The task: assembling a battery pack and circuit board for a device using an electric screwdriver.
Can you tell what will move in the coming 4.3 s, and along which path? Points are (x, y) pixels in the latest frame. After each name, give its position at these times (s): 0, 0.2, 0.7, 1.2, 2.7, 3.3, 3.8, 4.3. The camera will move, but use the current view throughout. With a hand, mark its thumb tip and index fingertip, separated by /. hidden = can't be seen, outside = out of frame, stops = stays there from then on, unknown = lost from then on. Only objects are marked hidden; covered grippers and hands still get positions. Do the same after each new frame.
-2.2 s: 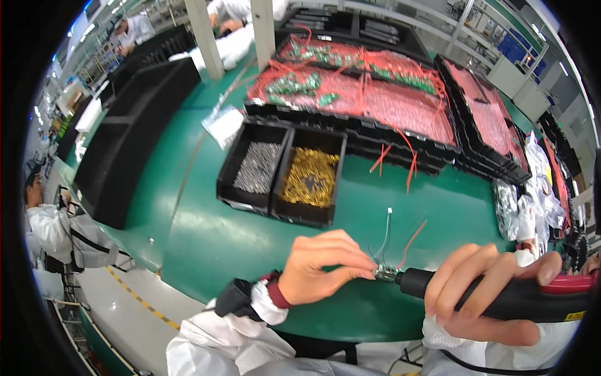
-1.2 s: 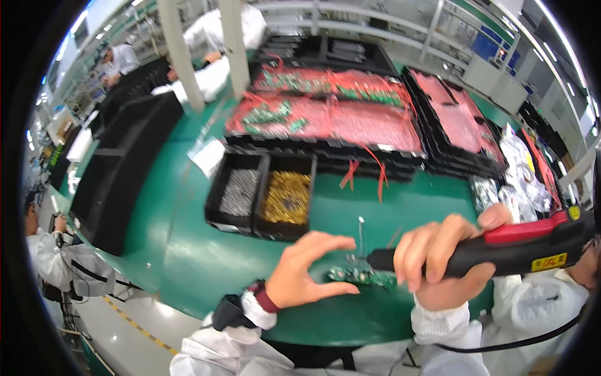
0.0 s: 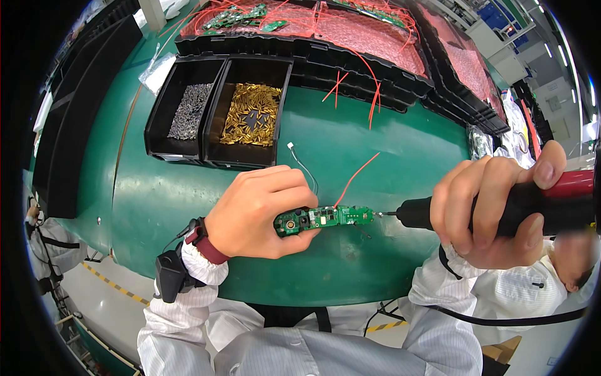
black and red electric screwdriver: (507, 209) (507, 207) (504, 211) (525, 222) (537, 216) (518, 242) (520, 248) (519, 251)
left hand: (306, 226)/(304, 212) (308, 226)/(308, 210) (306, 226)/(311, 207) (221, 127)/(224, 112) (196, 99)/(204, 108) (331, 218)/(341, 206) (332, 224)/(347, 212) (330, 228)/(344, 215)
right hand: (540, 235)/(544, 159) (541, 230)/(544, 152) (527, 250)/(526, 181) (575, 251)/(581, 164) (588, 254)/(588, 130) (569, 296)/(584, 226) (560, 311)/(582, 239) (557, 317)/(580, 247)

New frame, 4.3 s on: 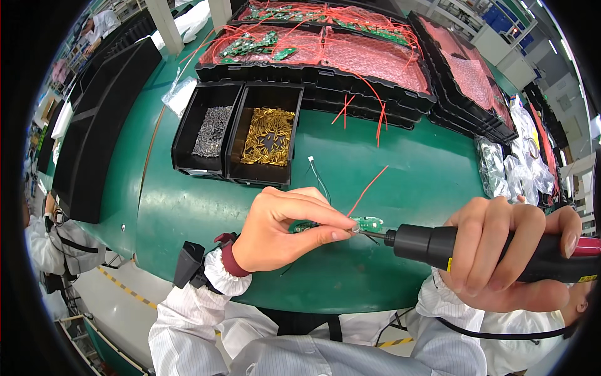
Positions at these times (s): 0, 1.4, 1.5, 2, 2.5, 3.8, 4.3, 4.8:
black and red electric screwdriver: (502, 251) (503, 217) (502, 217) (495, 219) (495, 217) (493, 211) (494, 216) (491, 209)
left hand: (337, 238)/(348, 226) (337, 237)/(347, 217) (337, 237)/(347, 217) (339, 236)/(350, 219) (339, 234)/(348, 217) (342, 233)/(354, 215) (343, 232)/(353, 214) (339, 230)/(348, 211)
right hand: (550, 317)/(568, 242) (556, 254)/(522, 156) (558, 250)/(522, 153) (510, 288)/(495, 196) (500, 264)/(484, 188) (523, 241)/(500, 185) (510, 250)/(494, 181) (496, 232)/(489, 167)

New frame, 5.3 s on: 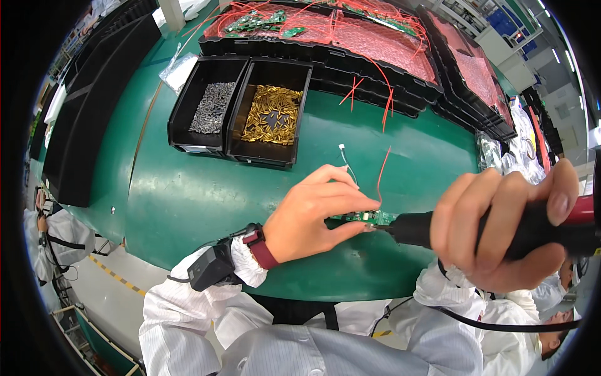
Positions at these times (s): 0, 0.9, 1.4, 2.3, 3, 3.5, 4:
black and red electric screwdriver: (507, 228) (492, 219) (477, 229) (495, 223) (430, 212) (420, 203) (420, 203)
green circuit board assembly with wires: (364, 217) (366, 219) (361, 216) (366, 211) (367, 215) (366, 213) (407, 208)
left hand: (359, 229)/(376, 205) (363, 233)/(376, 206) (359, 227)/(368, 204) (366, 229)/(374, 199) (355, 226)/(356, 202) (355, 222)/(354, 199) (328, 180)/(339, 161)
right hand: (554, 280)/(555, 207) (536, 250)/(522, 184) (488, 280)/(502, 198) (499, 296)/(509, 198) (431, 209)/(425, 199) (386, 252)/(394, 204) (414, 224)/(422, 207)

